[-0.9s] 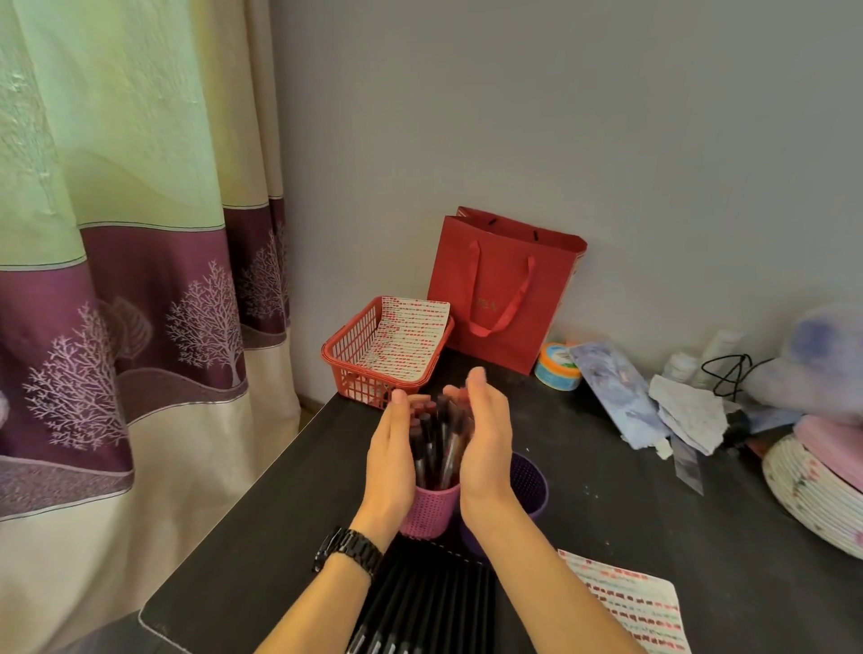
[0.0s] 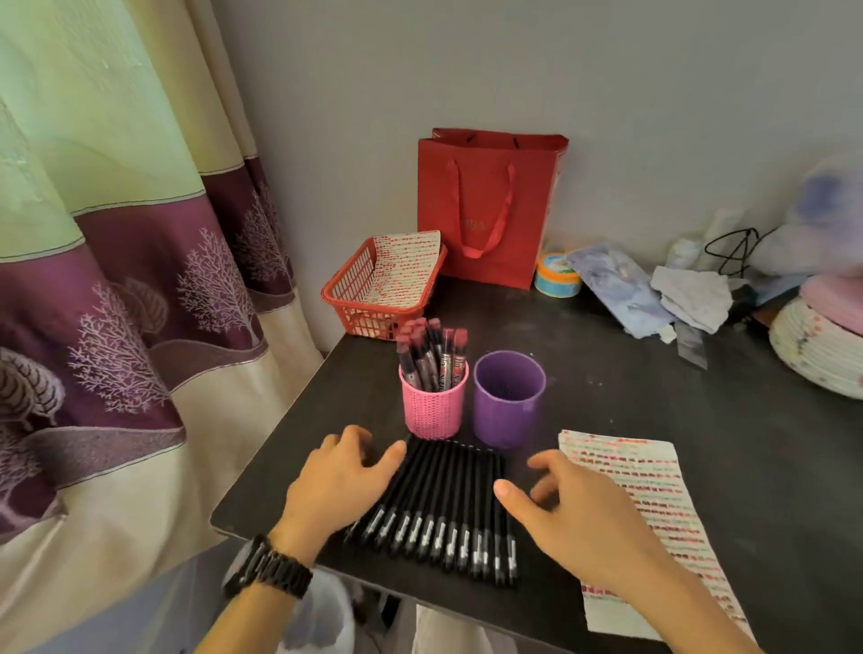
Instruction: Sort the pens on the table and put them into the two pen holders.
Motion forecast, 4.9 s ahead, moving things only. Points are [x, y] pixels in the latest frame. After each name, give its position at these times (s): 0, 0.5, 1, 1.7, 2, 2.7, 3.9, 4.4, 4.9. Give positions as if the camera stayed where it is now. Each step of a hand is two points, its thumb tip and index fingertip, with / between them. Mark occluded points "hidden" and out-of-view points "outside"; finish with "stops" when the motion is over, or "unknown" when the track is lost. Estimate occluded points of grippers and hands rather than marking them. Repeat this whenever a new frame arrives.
bunch of black pens: [405, 499] [410, 500] [430, 480] [423, 462] [438, 447] [449, 445] hidden hidden hidden
bunch of black pens: [475, 512] [469, 513] [477, 521] [525, 502] [566, 442] [576, 450] hidden hidden hidden
left hand: [403, 438]/[375, 438] [443, 491]/[387, 450] [431, 486]/[412, 458] [440, 461]/[433, 449] [478, 423]/[471, 414] [474, 418]/[476, 439] [511, 305]/[515, 298] [449, 332]/[393, 296] [463, 410]/[401, 350]
right hand: [494, 484]/[516, 466] [445, 477]/[510, 448] [448, 482]/[497, 448] [492, 461]/[502, 463] [519, 404]/[521, 424] [545, 407]/[540, 441] [539, 315]/[519, 315] [472, 371]/[480, 353] [473, 443]/[537, 345]

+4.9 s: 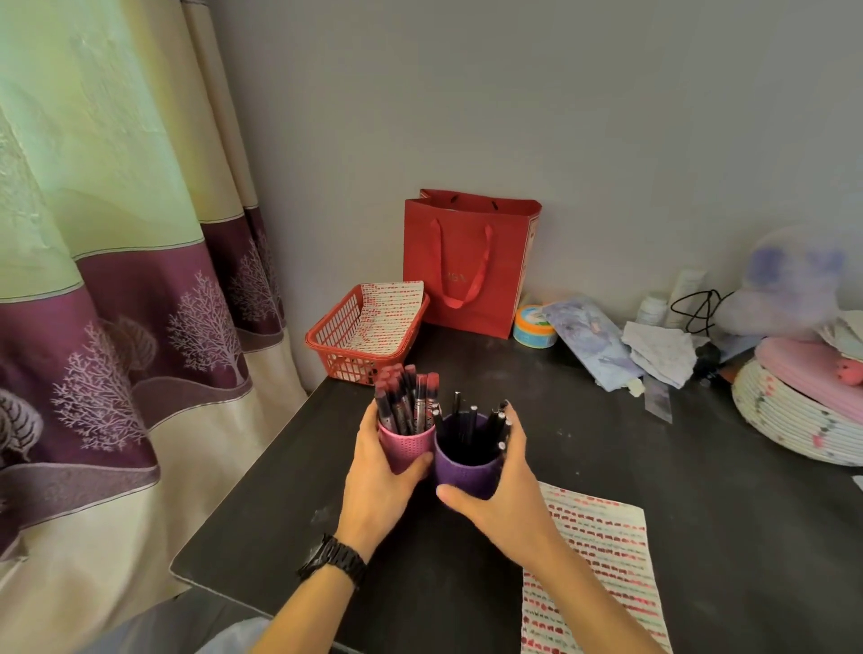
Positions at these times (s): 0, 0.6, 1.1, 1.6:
pink pen holder: [406, 448] [416, 428] stops
purple pen holder: [468, 464] [476, 430] [474, 435] [475, 441]
bunch of red-capped pens: [406, 401] [416, 384] stops
left hand: [431, 458]/[375, 398] [437, 438]/[395, 389] [434, 439]/[392, 390] [412, 469]/[379, 433]
right hand: [436, 493]/[501, 398] [452, 439]/[509, 384] [449, 448]/[495, 403] [497, 463]/[531, 414]

